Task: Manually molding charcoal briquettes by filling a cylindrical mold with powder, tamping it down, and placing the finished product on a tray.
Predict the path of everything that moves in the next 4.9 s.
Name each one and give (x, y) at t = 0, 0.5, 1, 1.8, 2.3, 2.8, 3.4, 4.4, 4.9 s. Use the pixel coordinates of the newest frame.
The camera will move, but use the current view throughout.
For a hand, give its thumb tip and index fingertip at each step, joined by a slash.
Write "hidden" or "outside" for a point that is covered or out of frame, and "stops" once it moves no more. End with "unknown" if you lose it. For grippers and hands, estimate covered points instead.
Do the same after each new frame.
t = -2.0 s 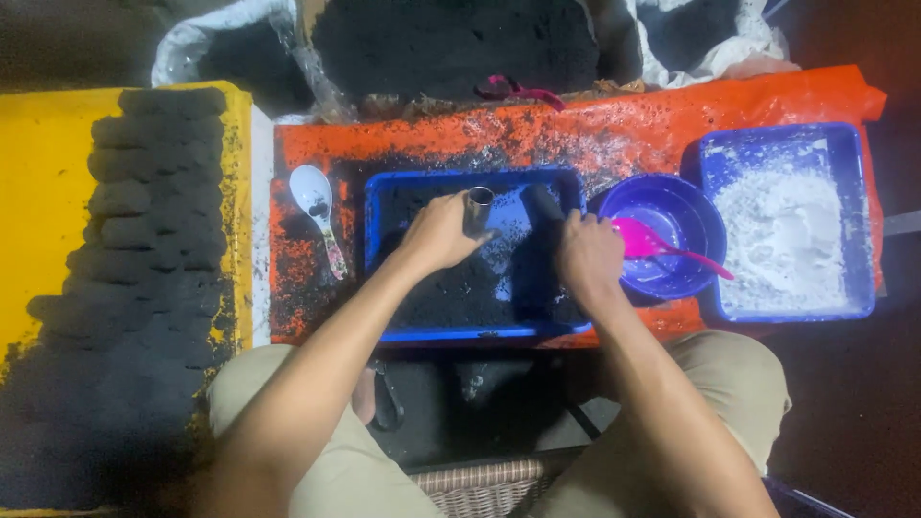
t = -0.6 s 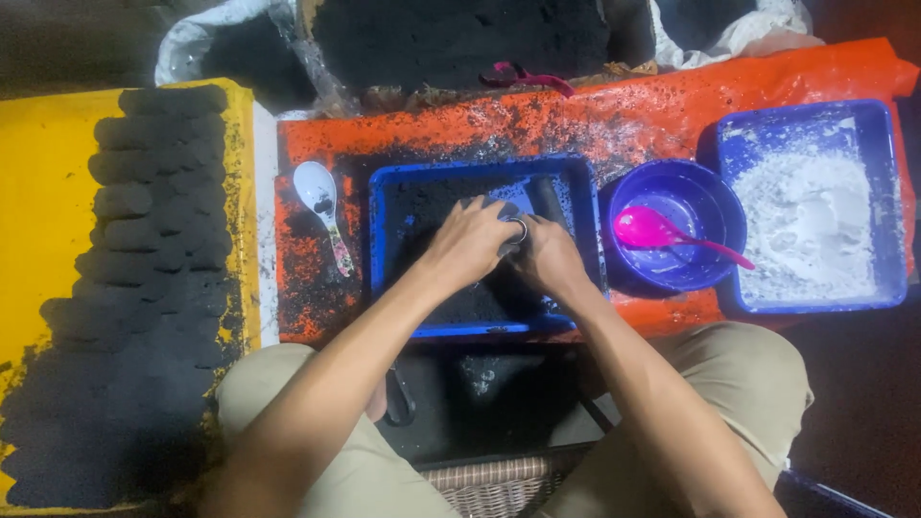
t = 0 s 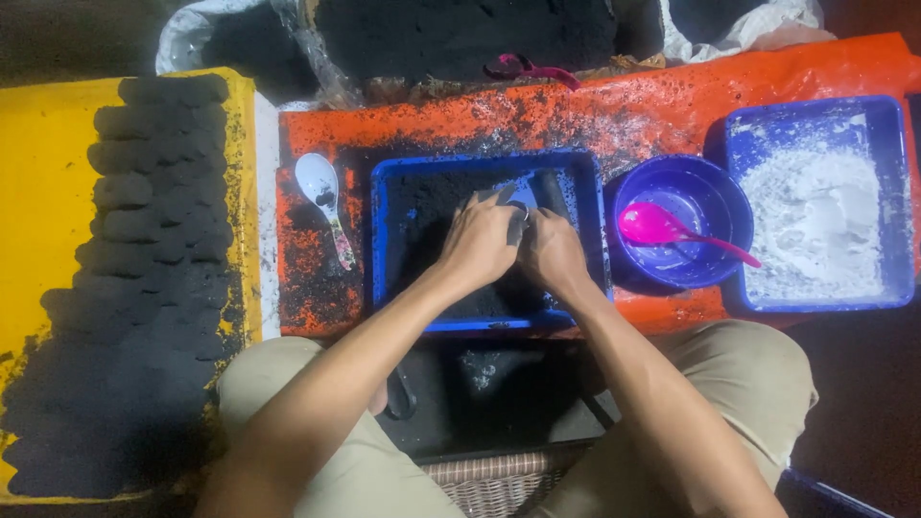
metal cylindrical mold: (517, 223) (516, 223) (527, 212) (536, 208) (533, 208) (534, 206) (532, 206) (532, 211) (524, 215)
left hand: (514, 232)/(522, 223) (525, 218)/(524, 211) (455, 209)/(460, 174) (457, 265)/(461, 229) (448, 250)/(451, 211) (451, 233)/(448, 217) (437, 226)/(438, 213) (478, 238)/(470, 196) (465, 213)/(463, 203)
right hand: (515, 244)/(522, 227) (511, 238)/(522, 218) (523, 232)/(530, 210) (544, 254)/(557, 215) (524, 229)/(538, 196) (525, 224)/(534, 198) (527, 224)/(535, 201) (524, 229)/(529, 203) (519, 237)/(522, 212)

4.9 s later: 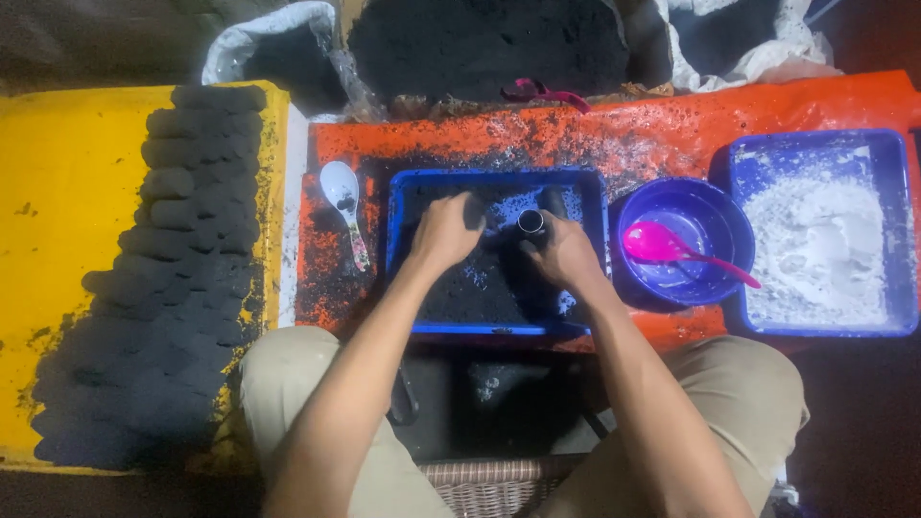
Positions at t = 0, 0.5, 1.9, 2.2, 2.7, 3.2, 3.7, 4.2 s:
left hand: (475, 223)/(474, 214) (515, 236)/(515, 197) (505, 246)/(528, 199) (501, 282)/(496, 204) (489, 259)/(499, 232) (503, 230)/(504, 204) (525, 247)/(525, 212) (543, 239)/(540, 199)
right hand: (525, 248)/(529, 225) (517, 254)/(518, 228) (523, 255)/(521, 227) (531, 248)/(535, 230) (518, 256)/(526, 244) stops

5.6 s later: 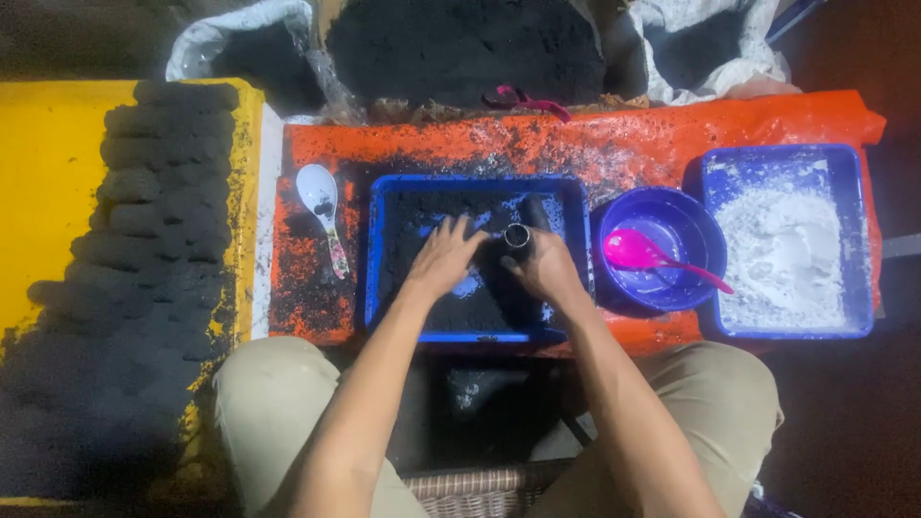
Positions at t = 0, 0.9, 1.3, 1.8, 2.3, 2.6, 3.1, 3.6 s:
metal cylindrical mold: (517, 240) (516, 247) (510, 246) (506, 245) (495, 251) stops
black tamping rod: (537, 222) (537, 222) (537, 222) (534, 232) (538, 258) (526, 256) (522, 245) (521, 235)
left hand: (470, 267)/(488, 239) (516, 252)/(515, 216) (501, 267)/(516, 221) (506, 261)/(512, 229) (492, 265)/(504, 239) (492, 261)/(507, 245) (506, 261)/(508, 245) (500, 267)/(503, 256)
right hand: (502, 262)/(512, 249) (504, 265)/(506, 251) (508, 271)/(507, 246) (554, 262)/(564, 228) (558, 254)/(570, 238) (535, 257)/(555, 229) (528, 261)/(539, 223) (517, 238)/(522, 206)

